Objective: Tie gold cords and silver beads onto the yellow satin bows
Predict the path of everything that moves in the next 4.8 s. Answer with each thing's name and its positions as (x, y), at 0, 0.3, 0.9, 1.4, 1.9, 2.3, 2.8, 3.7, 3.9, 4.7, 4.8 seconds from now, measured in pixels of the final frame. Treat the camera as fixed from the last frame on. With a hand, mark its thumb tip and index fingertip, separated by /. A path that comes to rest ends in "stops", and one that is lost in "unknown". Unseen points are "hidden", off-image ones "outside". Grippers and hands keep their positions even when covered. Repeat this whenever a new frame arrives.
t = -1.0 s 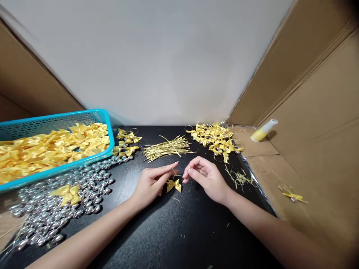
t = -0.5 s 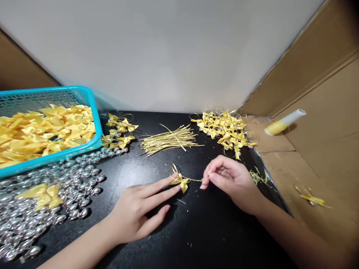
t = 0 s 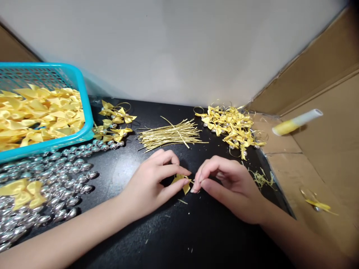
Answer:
yellow satin bow with gold cord: (183, 182) (183, 182) (183, 180) (182, 179) (182, 180) (181, 180) (179, 181) (177, 185) (179, 180) (182, 171) (184, 167)
left hand: (185, 179)/(189, 178) (177, 177)/(182, 179) (178, 172)/(180, 169) (180, 166)/(182, 161) (174, 155)/(174, 158) (169, 150)/(170, 154) (168, 152)/(167, 158) (171, 158)/(170, 166) (169, 159)/(169, 167) (186, 162)/(188, 166) (186, 160)/(187, 164)
right hand: (199, 184)/(200, 187) (194, 168)/(197, 171) (190, 158)/(194, 163) (182, 155)/(186, 158) (187, 155)/(180, 156) (183, 165)/(180, 166) (178, 171)/(176, 173) (178, 191)/(181, 186) (181, 184)/(183, 183) (184, 172)/(187, 170) (183, 173)/(189, 164)

